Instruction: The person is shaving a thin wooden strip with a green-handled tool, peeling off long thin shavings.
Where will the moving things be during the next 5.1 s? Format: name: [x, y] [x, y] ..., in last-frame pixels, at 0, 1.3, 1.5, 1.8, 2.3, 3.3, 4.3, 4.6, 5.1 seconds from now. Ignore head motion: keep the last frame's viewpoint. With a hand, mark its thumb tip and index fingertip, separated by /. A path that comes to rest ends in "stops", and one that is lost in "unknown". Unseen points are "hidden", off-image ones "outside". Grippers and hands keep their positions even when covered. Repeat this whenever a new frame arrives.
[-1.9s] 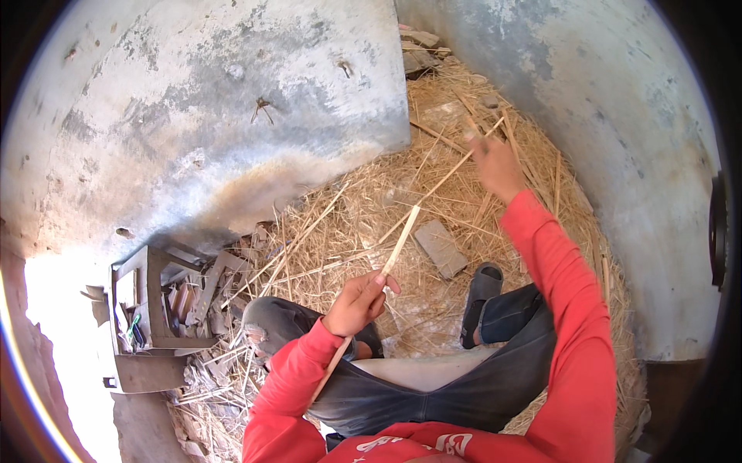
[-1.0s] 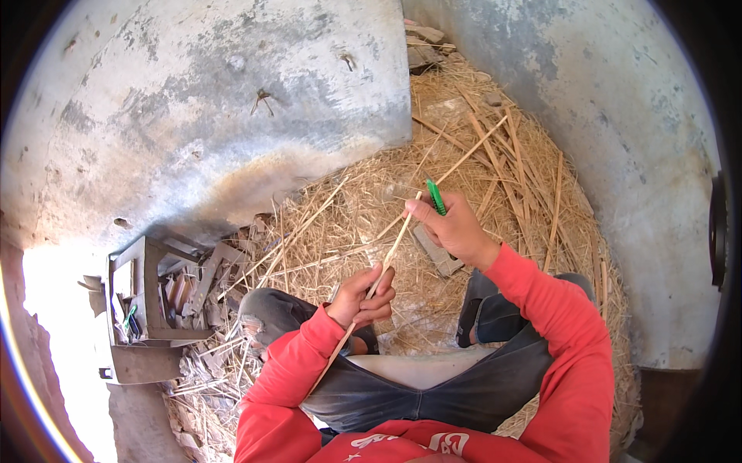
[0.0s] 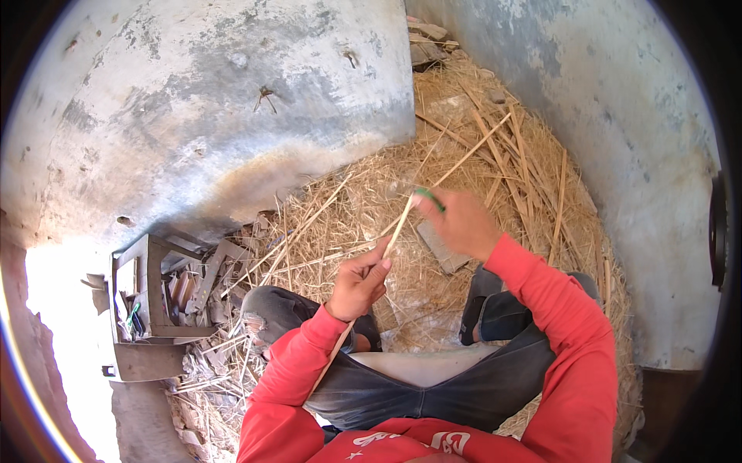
thin wooden strip: [364, 296] [366, 295] [366, 295] [363, 299] [363, 295] [363, 296] [340, 278] [121, 243] [81, 162]
green-handled utility knife: [430, 199] [418, 233] [416, 234] [449, 182] [404, 252] [405, 249] [431, 168] [404, 202] [337, 240]
left hand: [387, 264]/[390, 239] [394, 270]/[391, 245] [391, 269]/[389, 244] [390, 270]/[386, 249] [388, 267]/[385, 250] [389, 264]/[381, 250] [356, 236]/[370, 230] [63, 180]/[85, 137] unknown
right hand: [419, 202]/[426, 204] [408, 234]/[425, 232] [406, 234]/[425, 235] [429, 189]/[439, 195] [396, 244]/[411, 241] [399, 243]/[415, 244] [422, 173]/[424, 186] [381, 217]/[399, 223] [317, 253]/[308, 259]

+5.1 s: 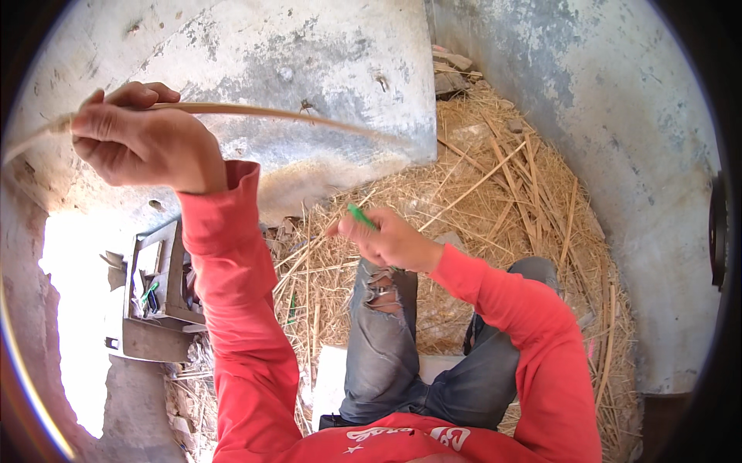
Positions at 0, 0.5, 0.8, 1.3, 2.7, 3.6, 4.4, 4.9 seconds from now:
thin wooden strip: [191, 108] [426, 170] [469, 131] [443, 128] [444, 133] [443, 133] [489, 245] [433, 136]
green-handled utility knife: [363, 219] [473, 147] [496, 145] [442, 186] [422, 232] [415, 239] [464, 187] [495, 153]
left hand: [82, 119]/[120, 82] [381, 195]/[391, 171] [418, 225]/[437, 223] [414, 230]/[419, 213] [403, 239]/[413, 226] [398, 243]/[409, 229] [369, 311]/[384, 301] [395, 240]/[408, 226]
right hand: [347, 222]/[336, 237] [462, 116]/[455, 127] [479, 121]/[476, 129] [439, 189]/[445, 195] [415, 235]/[426, 233] [407, 244]/[420, 240] [596, 169]/[595, 181] [494, 158]/[496, 161]

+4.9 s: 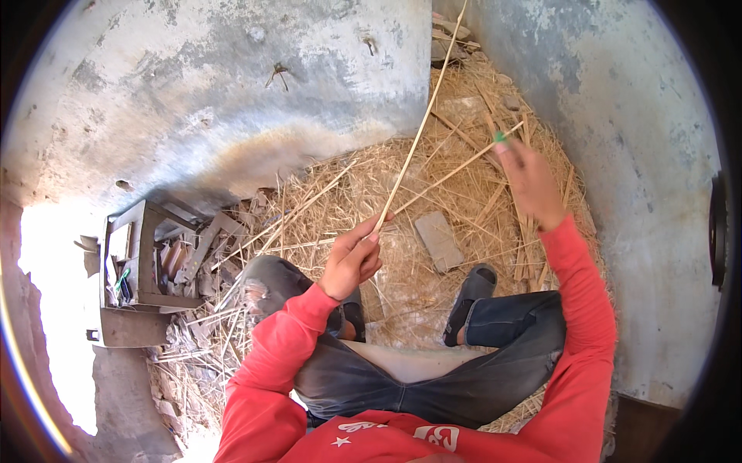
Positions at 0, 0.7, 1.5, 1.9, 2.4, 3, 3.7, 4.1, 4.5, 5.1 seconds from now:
thin wooden strip: [428, 113] [438, 106] [428, 108] [437, 107] [503, 159] [384, 100] [340, 322] [365, 261] stops
green-handled utility knife: [501, 140] [448, 181] [418, 224] [408, 227] [406, 219] [405, 210] [422, 213] [408, 221] [500, 129] [400, 217]
left hand: [375, 237]/[391, 218] [411, 249]/[413, 217] [398, 248]/[395, 217] [387, 248]/[386, 218] [375, 291]/[386, 269] [397, 254]/[385, 220] [373, 272]/[375, 244] [381, 250]/[379, 226] [368, 276]/[366, 251] [369, 269]/[368, 245]
right hand: [501, 148]/[500, 149] [424, 184]/[418, 191] [410, 232]/[426, 223] [401, 229]/[420, 222] [581, 133]/[576, 141] [391, 225]/[395, 212] [433, 211]/[421, 194] [403, 228]/[418, 226] [496, 132]/[498, 139] [398, 215]/[411, 214]

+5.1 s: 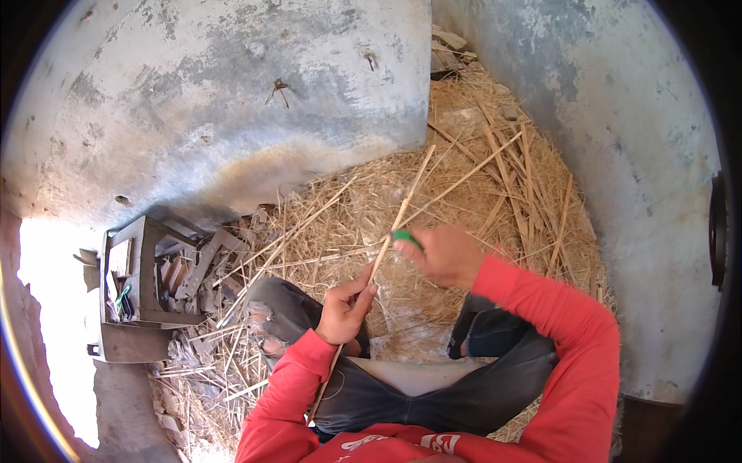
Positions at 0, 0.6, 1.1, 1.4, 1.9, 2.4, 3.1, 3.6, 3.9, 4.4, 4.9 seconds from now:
thin wooden strip: [369, 284] [364, 289] [367, 285] [372, 288] [381, 296] [379, 288] [367, 295] [366, 289] [365, 285] [371, 298] [381, 293]
green-handled utility knife: [406, 237] [403, 234] [422, 224] [433, 223] [455, 190] [476, 172] [403, 253] [414, 220] [408, 221] [427, 233] [475, 180]
left hand: [376, 289]/[374, 264] [371, 292]/[370, 268] [368, 290]/[377, 266] [377, 296]/[380, 269] [388, 301]/[389, 274] [379, 295]/[394, 275] [388, 277]/[394, 259] [379, 276]/[390, 264] [371, 275]/[388, 269] [387, 283]/[398, 268] [390, 289]/[397, 271]
right hand: [404, 236]/[417, 233] [406, 229]/[422, 223] [413, 231]/[430, 219] [424, 224]/[417, 206] [431, 198]/[440, 201] [449, 174]/[449, 174] [394, 263]/[412, 257] [405, 228]/[424, 221] [401, 231]/[425, 220] [421, 237]/[417, 225] [453, 172]/[449, 177]

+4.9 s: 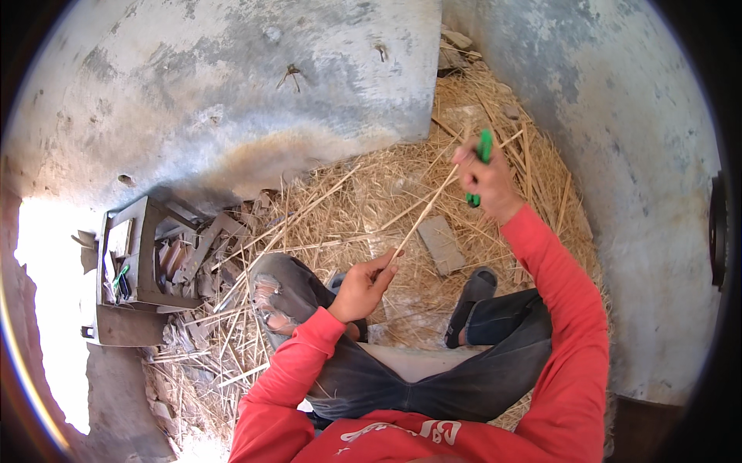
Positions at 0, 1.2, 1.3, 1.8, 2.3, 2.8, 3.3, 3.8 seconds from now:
green-handled utility knife: [480, 164] [419, 198] [418, 201] [439, 190] [438, 198] [445, 184] [444, 175] [444, 167]
left hand: [395, 267]/[402, 251] [380, 245]/[400, 238] [376, 245]/[399, 241] [371, 250]/[398, 247] [393, 255]/[414, 259] [399, 260]/[416, 257] [398, 261]/[403, 246] [383, 278]/[380, 251]
right hand: [460, 155]/[455, 161] [411, 205]/[425, 203] [410, 206]/[425, 203] [421, 201]/[435, 193] [426, 208]/[430, 199] [424, 200]/[443, 202] [423, 194]/[438, 201] [427, 171]/[447, 177]

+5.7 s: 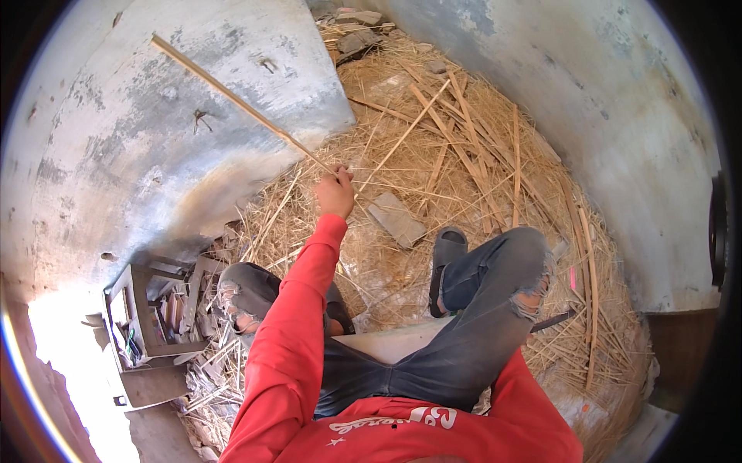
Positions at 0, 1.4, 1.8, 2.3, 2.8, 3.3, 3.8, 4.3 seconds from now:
thin wooden strip: [261, 119] [287, 120] [262, 113] [243, 124] [236, 148] [257, 118] [288, 136] hidden
long dark metal blade: [550, 323] [386, 224] [384, 217] [415, 177] [415, 160] [407, 234] [385, 249] [412, 250]
left hand: [342, 169]/[344, 167] [330, 174]/[338, 169] [325, 149]/[337, 160] [319, 156]/[329, 168] [311, 164]/[322, 176] [328, 155]/[336, 166] [317, 156]/[327, 166] [311, 157]/[323, 164]
right hand: [516, 325]/[527, 329] [392, 257]/[404, 267] [392, 257]/[401, 264] [403, 246]/[402, 257] [389, 241]/[393, 252] [393, 261]/[398, 270] [391, 268]/[400, 274] [400, 273]/[405, 282]

